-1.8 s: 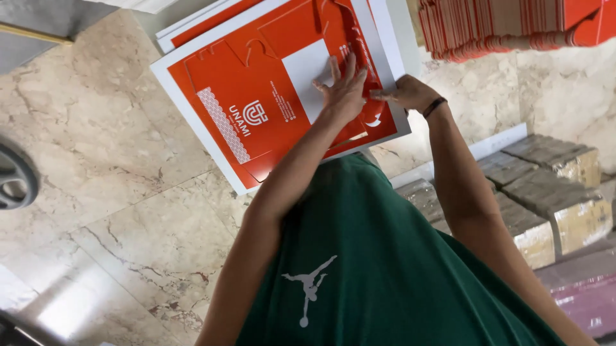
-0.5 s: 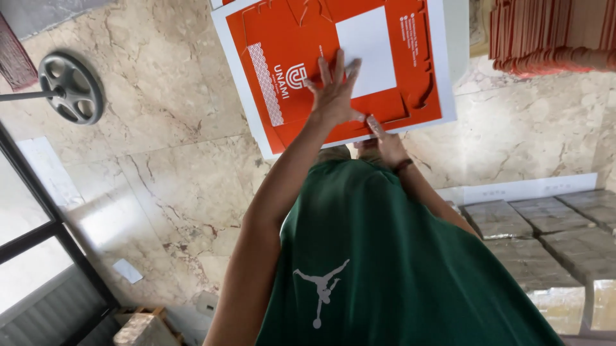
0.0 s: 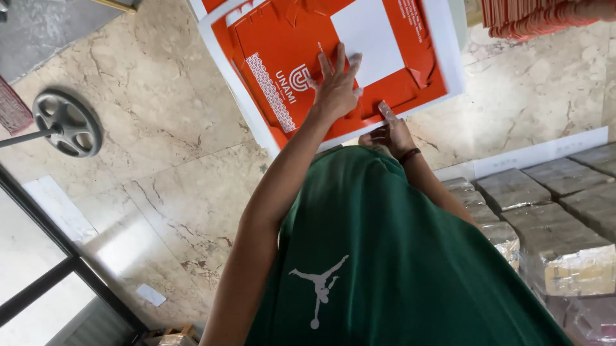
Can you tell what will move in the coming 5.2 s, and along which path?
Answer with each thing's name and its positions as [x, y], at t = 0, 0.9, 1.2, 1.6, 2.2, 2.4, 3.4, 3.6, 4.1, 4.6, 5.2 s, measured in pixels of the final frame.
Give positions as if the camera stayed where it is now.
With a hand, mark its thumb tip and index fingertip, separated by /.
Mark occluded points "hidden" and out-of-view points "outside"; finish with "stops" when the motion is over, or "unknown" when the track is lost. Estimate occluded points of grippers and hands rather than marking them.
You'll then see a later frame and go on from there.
orange die-cut sheet frame with white border: [332, 53] [334, 61] [334, 54] [343, 53] [329, 39] [332, 50] [327, 52] [324, 53] [324, 53] [327, 61] [334, 53]
orange UNAMI box blank: [334, 53] [336, 61] [335, 57] [340, 51] [332, 44] [335, 55] [333, 55] [331, 58] [329, 58] [333, 68] [334, 64]
left hand: [363, 92]/[359, 57] [348, 105]/[343, 52] [346, 103]/[343, 49] [348, 110]/[346, 48] [298, 119]/[256, 97] [297, 143]/[261, 137] [311, 157]/[318, 137] [318, 156]/[322, 136] [302, 155]/[305, 135] [309, 158]/[303, 151] [314, 160]/[302, 138]
right hand: [380, 105]/[373, 118] [361, 111]/[362, 127] [363, 104]/[366, 105] [367, 115]/[363, 119] [444, 56]/[466, 41] [429, 36]/[460, 5] [432, 64]/[461, 26] [430, 66]/[466, 21] [435, 97]/[416, 76] [431, 113]/[415, 80] [430, 107]/[427, 71]

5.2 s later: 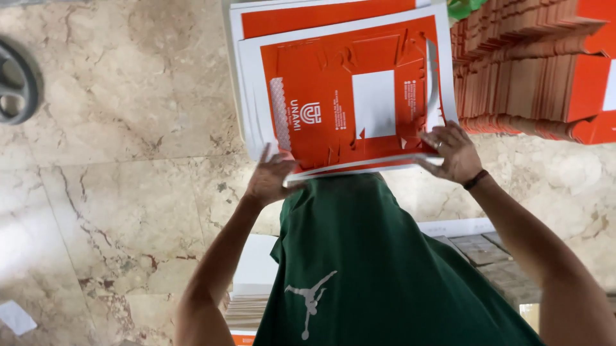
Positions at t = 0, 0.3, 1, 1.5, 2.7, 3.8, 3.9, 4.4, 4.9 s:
orange die-cut sheet frame with white border: [346, 99] [353, 85] [356, 84] [350, 82] [348, 105] [344, 103] [346, 105] [346, 108] [346, 111]
left hand: [303, 184]/[297, 162] [288, 137]/[270, 119] [262, 115]/[245, 88] [262, 103]/[244, 91] [277, 134]/[245, 121] [270, 131]/[247, 109] [268, 129]/[246, 109] [270, 135]/[248, 119] [266, 100]/[233, 73]
right hand: [412, 163]/[416, 135] [400, 157]/[405, 145] [449, 90]/[449, 88] [458, 84]/[461, 82] [425, 94]/[438, 89] [415, 97]/[438, 95] [415, 96]/[439, 94] [417, 100]/[439, 97] [416, 103]/[436, 98]

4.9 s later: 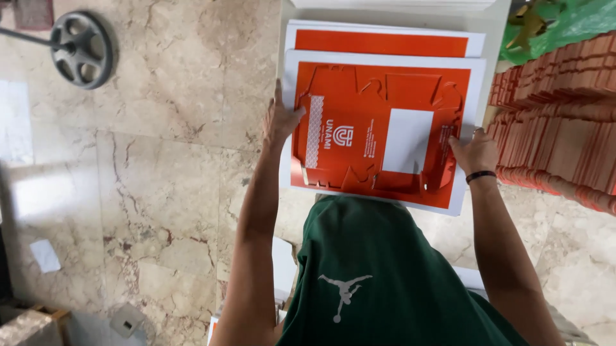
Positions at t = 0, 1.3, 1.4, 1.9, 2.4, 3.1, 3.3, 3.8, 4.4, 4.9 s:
orange die-cut sheet frame with white border: [378, 133] [371, 128] [371, 126] [382, 125] [372, 130] [379, 120] [391, 83] outside outside outside
left hand: [304, 108]/[278, 78] [318, 60]/[311, 40] [318, 59]/[310, 42] [295, 126]/[272, 109] [289, 133]/[274, 121] [284, 125]/[267, 104] [274, 84]/[260, 58] outside outside outside
right hand: [452, 137]/[474, 137] [449, 142]/[478, 125] [447, 143]/[477, 126] [445, 144]/[479, 130] [441, 145]/[467, 139] [478, 126]/[508, 108] [515, 82]/[551, 65] outside outside outside

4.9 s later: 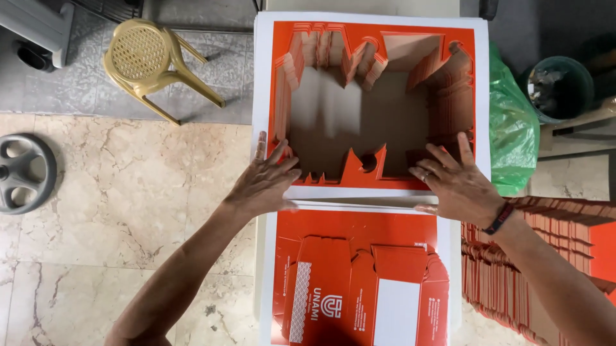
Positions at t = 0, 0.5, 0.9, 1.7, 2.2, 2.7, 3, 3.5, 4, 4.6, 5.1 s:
orange die-cut sheet frame with white border: [372, 106] [372, 101] [375, 102] [352, 171] stops
orange UNAMI box blank: [366, 301] [366, 301] [366, 301] [366, 301] [367, 301] [355, 300] [354, 303] [452, 329] outside outside [615, 294]
left hand: [296, 213]/[297, 176] [296, 196]/[300, 170] [277, 108]/[257, 72] [272, 220]/[240, 198] [314, 327]/[282, 302] [301, 328]/[280, 310] [286, 344]/[278, 313] [394, 313]/[395, 283] outside outside/[603, 221] [607, 252]/[585, 209]
right hand: [416, 204]/[417, 173] [419, 195]/[421, 173] [457, 137]/[490, 129] [493, 221]/[497, 242] [429, 304]/[444, 290] [430, 291]/[444, 278] [430, 305]/[438, 293] outside outside outside outside

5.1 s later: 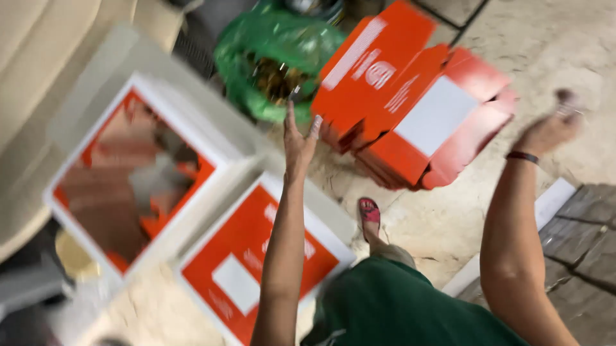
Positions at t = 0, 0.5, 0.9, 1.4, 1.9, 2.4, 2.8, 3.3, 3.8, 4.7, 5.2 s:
orange UNAMI printed sheet with white border: [262, 261] [262, 261] [264, 263] [260, 265] [257, 263] [251, 265] [258, 263] [256, 263] [260, 260] [248, 271] [258, 265]
left hand: [317, 124]/[291, 109] [220, 282]/[201, 277] [205, 268]/[192, 264] [196, 265]/[188, 262] [191, 260]/[192, 260] [188, 274]/[180, 269] [192, 275]/[184, 269] [199, 270]/[190, 263] [196, 270]/[190, 266] [177, 300]/[181, 294] [234, 338]/[238, 328]
right hand: [560, 105]/[550, 96] [356, 247]/[359, 245] [339, 261]/[344, 244] [337, 257]/[349, 243] [328, 248]/[338, 241] [324, 251]/[336, 243] [334, 244]/[346, 236] [322, 251]/[336, 241] [334, 243]/[347, 235] [324, 252]/[337, 242] [323, 255]/[340, 243]

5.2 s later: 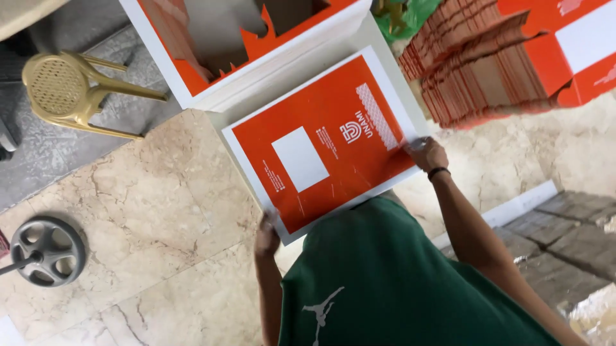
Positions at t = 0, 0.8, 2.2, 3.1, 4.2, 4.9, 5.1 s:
orange UNAMI printed sheet with white border: [324, 144] [346, 135] [329, 168] [329, 167] [338, 170] stops
left hand: [274, 210]/[274, 205] [316, 216]/[299, 207] [406, 172]/[365, 141] [383, 176]/[364, 139] [377, 167]/[371, 123] [365, 187]/[362, 153] [376, 194]/[360, 148]
right hand: [405, 149]/[419, 145] [439, 149]/[440, 154] [417, 177]/[419, 184] [420, 184]/[435, 196] [365, 88]/[377, 95] [428, 160]/[416, 162] [442, 175]/[419, 173]

